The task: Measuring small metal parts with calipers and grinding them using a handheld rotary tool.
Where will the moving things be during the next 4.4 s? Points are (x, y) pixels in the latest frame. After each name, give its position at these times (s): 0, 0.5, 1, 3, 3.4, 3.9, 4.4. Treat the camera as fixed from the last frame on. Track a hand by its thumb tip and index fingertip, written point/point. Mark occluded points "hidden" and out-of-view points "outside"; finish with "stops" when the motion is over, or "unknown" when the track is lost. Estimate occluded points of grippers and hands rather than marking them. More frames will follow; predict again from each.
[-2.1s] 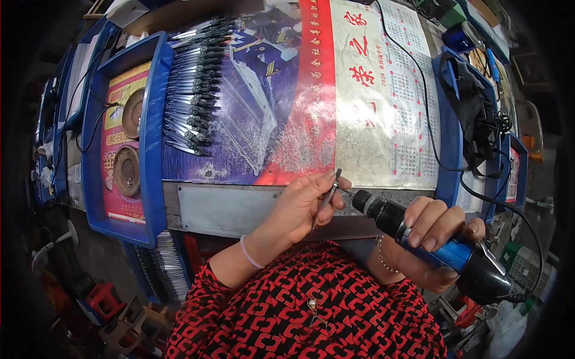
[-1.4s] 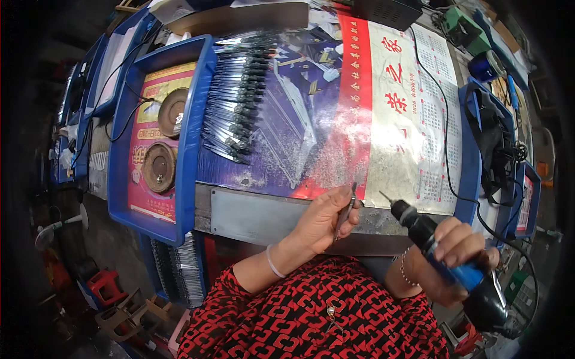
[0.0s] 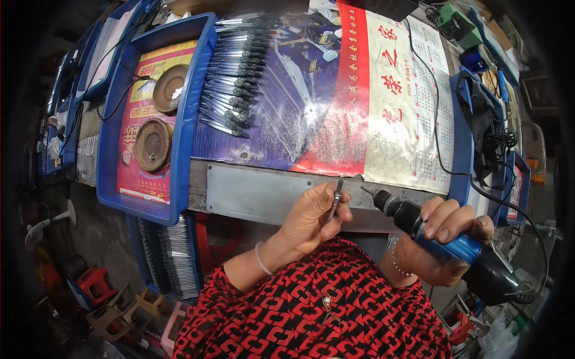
blue and black corded rotary tool: (451, 245) (432, 292) (423, 290) (421, 313) (423, 318) (418, 289) (400, 281)
slim metal part with dark tip: (335, 201) (325, 204) (326, 209) (337, 222) (327, 212) (316, 242) (318, 237)
left hand: (324, 188)/(343, 197) (316, 187)/(331, 195) (318, 190)/(336, 207) (327, 204)/(344, 219) (329, 207)/(330, 212) (321, 248)/(319, 242) (322, 236)/(323, 233)
right hand: (463, 274)/(486, 216) (430, 334)/(482, 273) (411, 330)/(465, 274) (400, 344)/(451, 307) (405, 352)/(454, 316) (406, 318)/(439, 273) (387, 303)/(408, 261)

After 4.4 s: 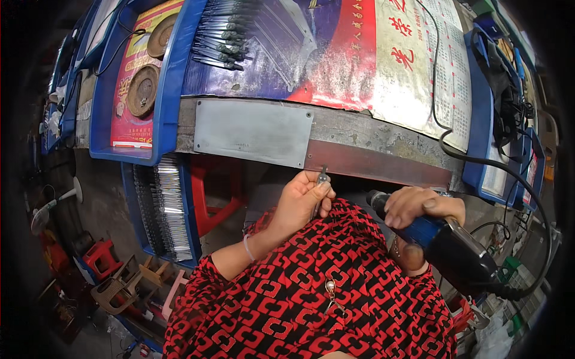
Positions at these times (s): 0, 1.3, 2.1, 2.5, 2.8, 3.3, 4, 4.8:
blue and black corded rotary tool: (424, 232) (405, 226) (367, 231) (360, 227) (358, 224) (372, 227) (366, 229) (368, 224)
slim metal part with dark tip: (321, 185) (333, 178) stops
left hand: (326, 183)/(327, 181) (336, 181)/(346, 191) (339, 181)/(342, 197) (340, 183)/(342, 200) (340, 183)/(341, 200) (339, 182)/(347, 193) (341, 184)/(347, 196) (340, 182)/(344, 196)
right hand: (406, 263)/(434, 206) (390, 270)/(420, 202) (344, 260)/(364, 221) (348, 236)/(354, 214) (346, 251)/(362, 207) (351, 271)/(374, 208) (347, 243)/(360, 214) (345, 260)/(372, 207)

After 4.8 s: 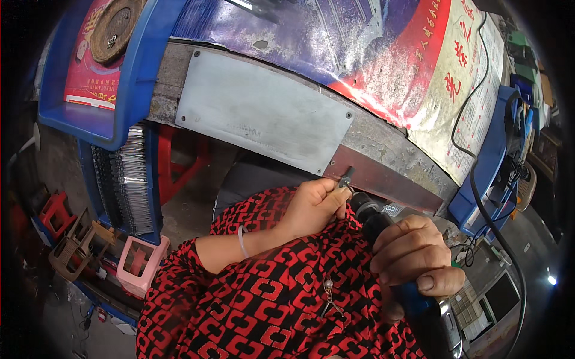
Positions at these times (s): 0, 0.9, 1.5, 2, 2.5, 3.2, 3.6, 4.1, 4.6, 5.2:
blue and black corded rotary tool: (409, 287) (411, 293) (414, 289) (414, 292) (408, 291) (405, 153) stops
slim metal part with dark tip: (343, 183) (341, 182) (343, 183) (343, 184) (342, 184) (356, 184) (364, 187) (353, 192) (345, 192) (361, 197)
left hand: (346, 189)/(346, 204) (347, 189)/(350, 200) (347, 190)/(350, 202) (348, 191)/(351, 204) (347, 192)/(349, 203) (349, 198)/(354, 192) (357, 191)/(367, 180) (348, 197)/(355, 189) (338, 199)/(348, 189) (356, 217)/(368, 191)
right hand: (380, 314)/(424, 283) (384, 321)/(429, 283) (384, 318)/(428, 281) (384, 323)/(431, 283) (376, 316)/(414, 284) (378, 153)/(407, 131) (341, 222)/(333, 219) (325, 218)/(323, 219) (320, 224)/(314, 219) (389, 206)/(384, 194)

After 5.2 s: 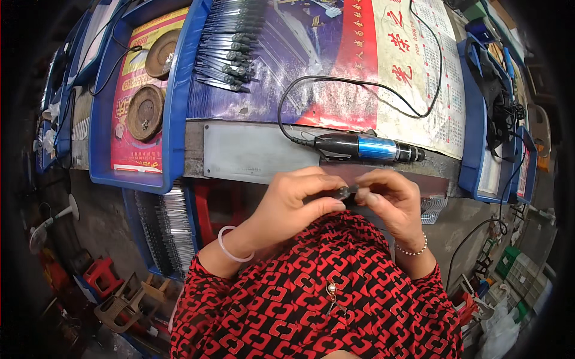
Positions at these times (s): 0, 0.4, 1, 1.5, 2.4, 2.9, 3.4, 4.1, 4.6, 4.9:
blue and black corded rotary tool: (373, 148) (373, 148) (373, 148) (372, 148) (422, 154) (411, 164) (419, 118) (456, 137) (424, 146) (452, 160)
slim metal part with dark tip: (340, 193) (336, 210) (331, 211) (258, 201) (182, 245) (185, 248) (184, 255) (191, 259) (189, 256) hidden
left hand: (340, 209)/(345, 187) (344, 218)/(342, 209) (329, 214)/(335, 214) (258, 209)/(252, 205) (182, 244)/(179, 243) (184, 239)/(184, 243) (182, 250)/(184, 252) (194, 247)/(195, 248) (188, 242)/(192, 248) (185, 243)/(190, 248)
right hand: (367, 193)/(361, 186) (356, 204)/(353, 203) (344, 195)/(343, 196) (369, 148)/(376, 124) (401, 164)/(405, 122) (389, 179)/(393, 121) (415, 126)/(389, 75) (459, 151)/(440, 98) (417, 172)/(399, 108) (448, 193)/(443, 119)

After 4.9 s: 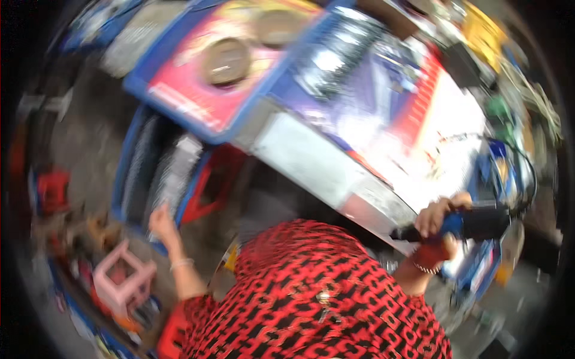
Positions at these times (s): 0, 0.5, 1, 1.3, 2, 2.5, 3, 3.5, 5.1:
blue and black corded rotary tool: (454, 224) (483, 264) (476, 268) (472, 266) (467, 271) (466, 264) (464, 259) (458, 257) (464, 258)
left hand: (164, 204)/(165, 212) (321, 200)/(328, 186) (386, 179)/(397, 165) (372, 168)/(377, 156) (389, 187)/(398, 175) (390, 188)/(399, 176) (376, 188)/(385, 176) (314, 96)/(319, 86) (320, 77)/(332, 72)
right hand: (448, 242)/(457, 199) (482, 278)/(494, 250) (466, 280)/(479, 257) (464, 279)/(476, 254) (459, 282)/(469, 253) (457, 271)/(467, 245) (456, 268)/(465, 240) (451, 263)/(460, 235) (456, 268)/(465, 238)

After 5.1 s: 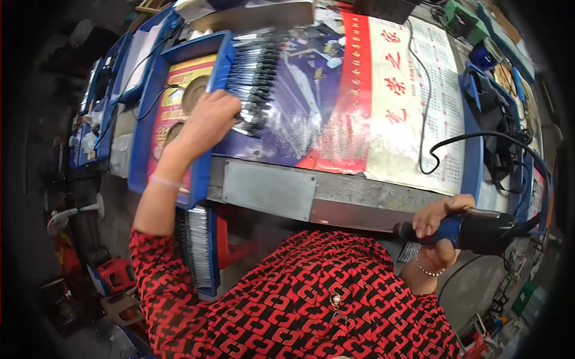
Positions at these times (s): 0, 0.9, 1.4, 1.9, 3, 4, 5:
blue and black corded rotary tool: (452, 230) (434, 165) (431, 223) (423, 246) (439, 272) (417, 273) (406, 273)
slim metal part with dark tip: (237, 118) (328, 199) (347, 185) (341, 182) (343, 211) (317, 224) (316, 221)
left hand: (233, 121)/(236, 113) (329, 200)/(333, 195) (344, 181)/(354, 180) (339, 180)/(347, 187) (333, 201)/(348, 211) (306, 217)/(322, 229) (300, 211)/(322, 223)
right hand: (441, 247)/(453, 199) (429, 153)/(451, 129) (429, 252)/(465, 184) (422, 277)/(477, 213) (431, 298)/(473, 250) (407, 295)/(450, 251) (393, 297)/(437, 255)

